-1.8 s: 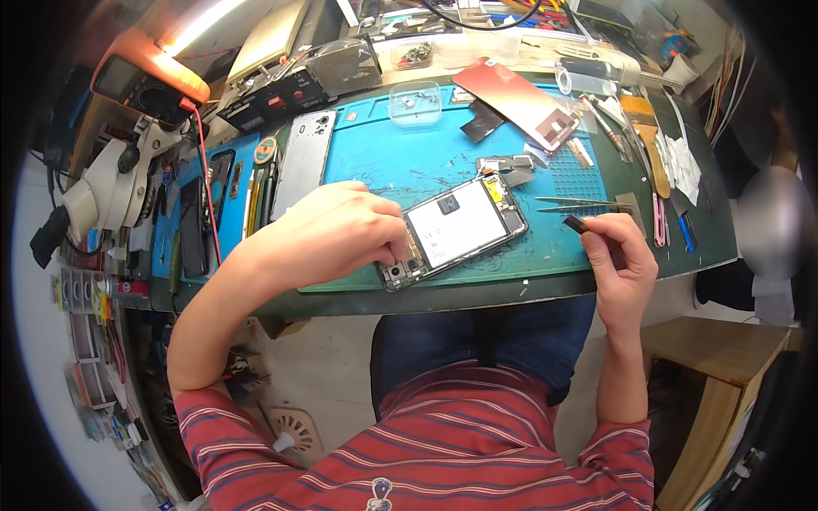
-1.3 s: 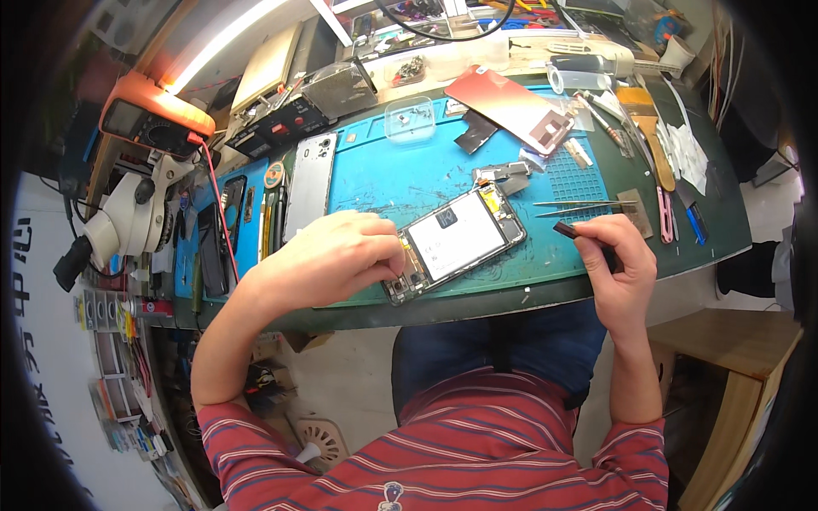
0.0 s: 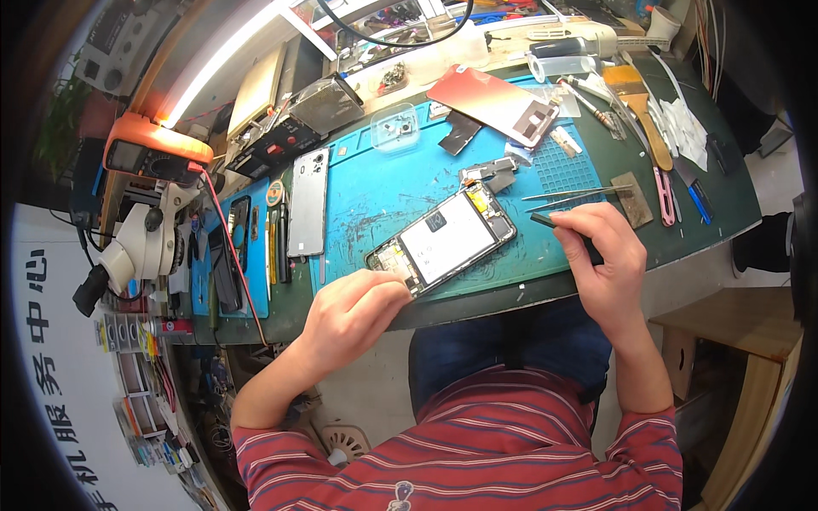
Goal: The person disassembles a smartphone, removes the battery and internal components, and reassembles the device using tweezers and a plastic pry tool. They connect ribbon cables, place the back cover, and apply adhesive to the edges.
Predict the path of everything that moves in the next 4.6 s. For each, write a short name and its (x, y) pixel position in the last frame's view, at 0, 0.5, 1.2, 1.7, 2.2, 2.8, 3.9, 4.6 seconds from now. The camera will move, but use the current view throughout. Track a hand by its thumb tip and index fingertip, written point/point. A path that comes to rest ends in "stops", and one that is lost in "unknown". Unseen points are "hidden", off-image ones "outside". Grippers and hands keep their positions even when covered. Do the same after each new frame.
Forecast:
small black pry stick: (544, 220) (546, 223) (544, 223) (544, 223) (543, 222) (544, 219) (580, 174) hidden
metal tweezers: (575, 195) (575, 195) (575, 195) (575, 195) (575, 195) (575, 195) (575, 195) (589, 179)
left hand: (400, 299)/(401, 293) (402, 296)/(402, 293) (400, 295)/(400, 287) (395, 286)/(407, 255) (347, 141)/(325, 96) (406, 276)/(412, 253) (410, 302)/(392, 245) (405, 283)/(360, 191)
right hand: (558, 230)/(558, 218) (558, 232)/(558, 219) (558, 233)/(559, 219) (558, 233)/(559, 220) (557, 231)/(558, 217) (557, 231)/(557, 218) (593, 194)/(590, 179) (485, 262)/(456, 180)

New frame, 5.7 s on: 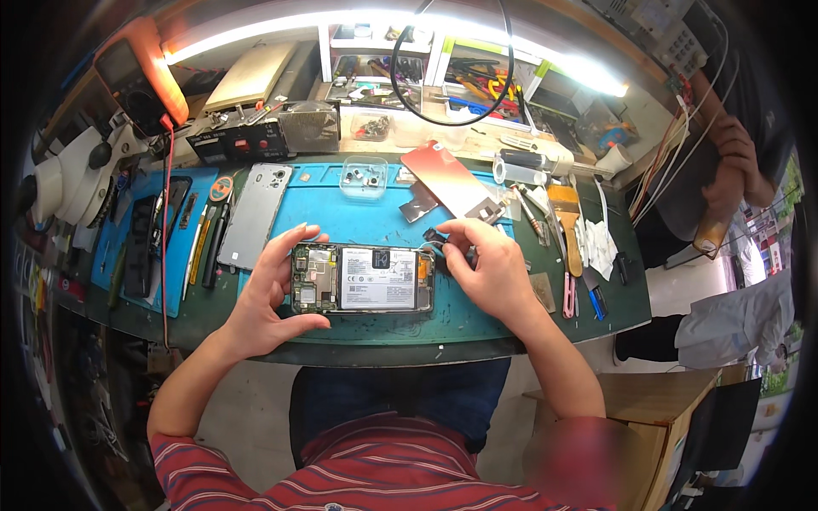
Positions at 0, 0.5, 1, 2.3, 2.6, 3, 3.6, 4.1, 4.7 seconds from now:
opened black smartphone: (362, 278) (362, 282) (364, 282) (364, 290) (345, 244) (336, 227) (337, 215) (341, 217) (332, 216)
black cover bracket with flex cable: (446, 243) (441, 255) (433, 274) (408, 249) (398, 246) (400, 252) (402, 250) (405, 247) hidden
small razor blade: hidden hidden hidden hidden hidden hidden hidden (442, 190) (379, 210)
left hand: (327, 336)/(303, 225) (329, 343)/(301, 232) (326, 344)/(294, 230) (349, 347)/(312, 282) (273, 226)/(271, 214) (268, 187)/(276, 180) (278, 184)/(282, 156) (287, 187)/(293, 157) (276, 195)/(274, 164)
right hand: (448, 249)/(443, 232) (452, 257)/(443, 230) (440, 279)/(433, 258) (506, 268)/(511, 257) (515, 273)/(514, 259) (537, 237)/(538, 221) (482, 288)/(484, 281) (441, 200)/(451, 186) (382, 217)/(393, 207)

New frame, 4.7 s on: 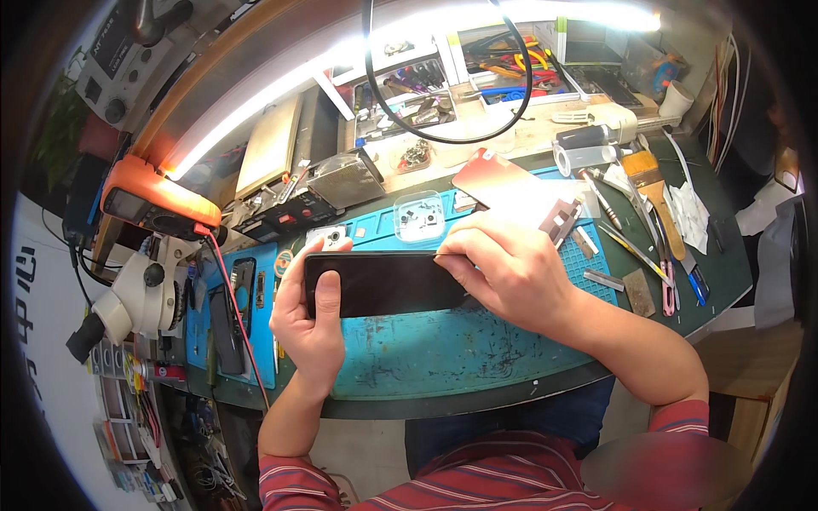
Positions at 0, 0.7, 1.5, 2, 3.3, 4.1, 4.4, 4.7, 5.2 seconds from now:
opened black smartphone: (387, 284) (383, 289) (380, 290) (382, 291) (388, 294) (409, 284) (411, 285) (396, 304) (394, 292)
small razor blade: (438, 257) (437, 266) (434, 272) (423, 268) (432, 272) (544, 270) hidden hidden hidden
flat metal pry blade with blue and black handle: (695, 280) (695, 280) (695, 280) (695, 280) (695, 280) (695, 280) (686, 265) (691, 281) (660, 306)
left hand: (328, 272)/(317, 239) (325, 288)/(317, 252) (318, 293)/(312, 253) (320, 291)/(314, 253) (327, 307)/(319, 261) (332, 288)/(331, 245) (333, 288)/(333, 252) (322, 286)/(329, 255) (351, 283)/(332, 227)
right hand: (444, 263)/(452, 252) (442, 272)/(450, 262) (439, 278)/(448, 271) (427, 273)/(433, 262) (438, 279)/(445, 270) (557, 287)/(556, 264) (668, 270)/(679, 252) (684, 281)/(695, 269) (676, 298)/(656, 272)

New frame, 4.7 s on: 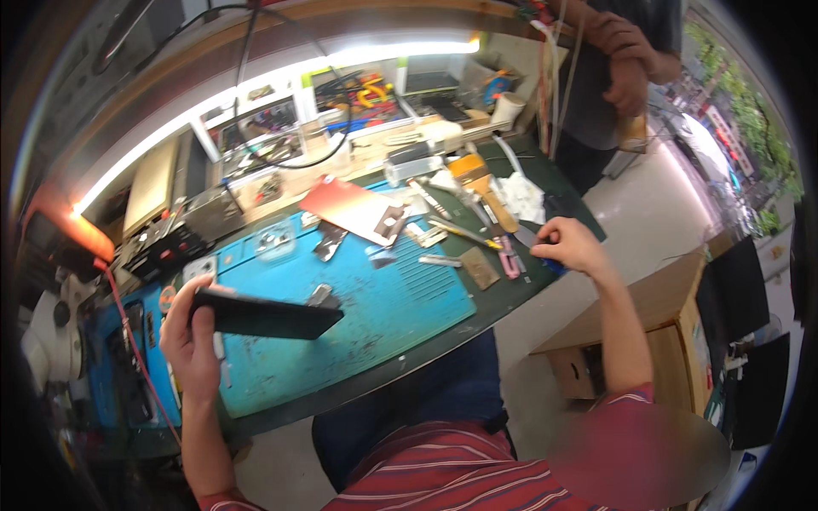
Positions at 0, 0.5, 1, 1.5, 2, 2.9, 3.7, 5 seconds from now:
flat metal pry blade with blue and black handle: (539, 250) (493, 265) (438, 315) (371, 220) (401, 213) (342, 294) (335, 313) (348, 289)
left hand: (203, 307)/(205, 279) (226, 303)/(205, 255) (231, 298)/(209, 254) (229, 295)/(206, 251) (230, 293)/(205, 251) (230, 305)/(199, 265) (226, 309)/(198, 272) (225, 316)/(199, 274)
right hand: (533, 253)/(543, 241) (513, 258)/(484, 241) (395, 342)/(411, 301) (345, 224)/(328, 226) (362, 212)/(347, 202) (299, 292)/(287, 277) (302, 299)/(291, 283) (300, 295)/(306, 288)

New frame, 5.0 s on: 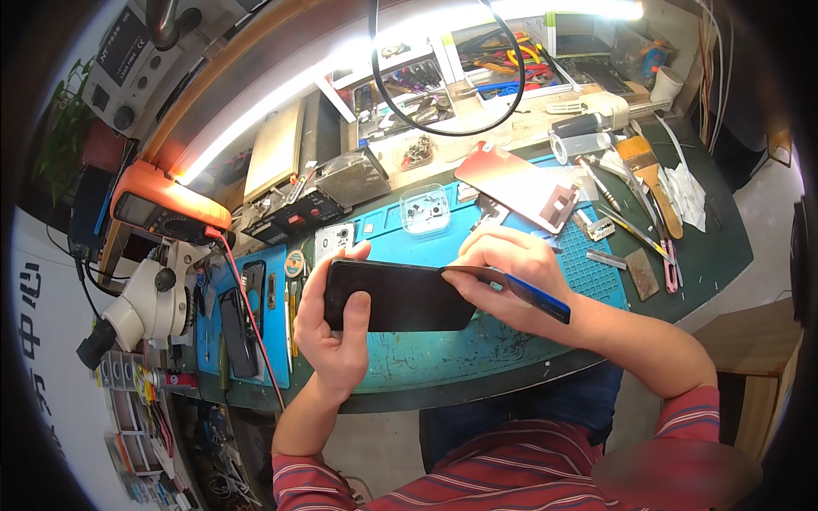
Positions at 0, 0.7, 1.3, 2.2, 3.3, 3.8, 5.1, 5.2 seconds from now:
opened black smartphone: (401, 296) (406, 299) (408, 297) (407, 297) (412, 297) (409, 284) (446, 284) (445, 284)
flat metal pry blade with blue and black handle: (516, 289) (516, 276) (506, 265) (518, 256) (471, 242) (494, 220) (476, 207) (476, 207)
left hand: (361, 295)/(334, 247) (368, 300)/(337, 251) (368, 296)/(341, 246) (365, 298)/(343, 249) (371, 291)/(352, 244) (365, 273)/(349, 230) (401, 266)/(402, 240) (402, 265)/(403, 239)
right hand: (453, 280)/(462, 273) (447, 283)/(465, 278) (444, 284)/(456, 272) (456, 287)/(455, 277) (451, 286)/(459, 266) (442, 277)/(443, 264) (515, 262)/(485, 237) (514, 262)/(483, 237)

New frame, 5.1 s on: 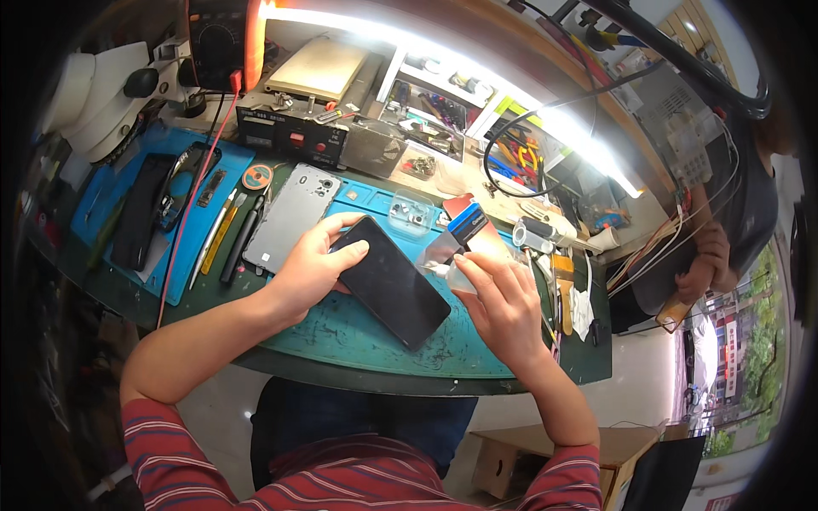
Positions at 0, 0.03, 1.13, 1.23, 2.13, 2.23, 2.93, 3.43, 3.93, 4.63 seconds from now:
flat metal pry blade with blue and black handle: (454, 236) (454, 236) (447, 240) (453, 236) (455, 242) (458, 244) (433, 293) (425, 300) (418, 305) (427, 297)
small clear squeeze bottle: (465, 275) (464, 274) (465, 274) (475, 271) (505, 192) hidden hidden hidden hidden hidden
left hand: (365, 245)/(368, 224) (367, 245)/(369, 223) (368, 243)/(372, 224) (367, 244)/(371, 225) (386, 261)/(383, 216) (394, 274)/(390, 212) (397, 252)/(399, 249) (403, 251)/(394, 247) (399, 251)/(390, 245) (399, 251)/(390, 242)
right hand: (459, 292)/(460, 261) (458, 292)/(458, 261) (461, 293)/(458, 257) (467, 288)/(473, 247) (492, 196)/(514, 177) (512, 208)/(532, 185) (427, 293)/(436, 305) (420, 296)/(419, 309) (411, 297)/(421, 318) (422, 307)/(427, 313)

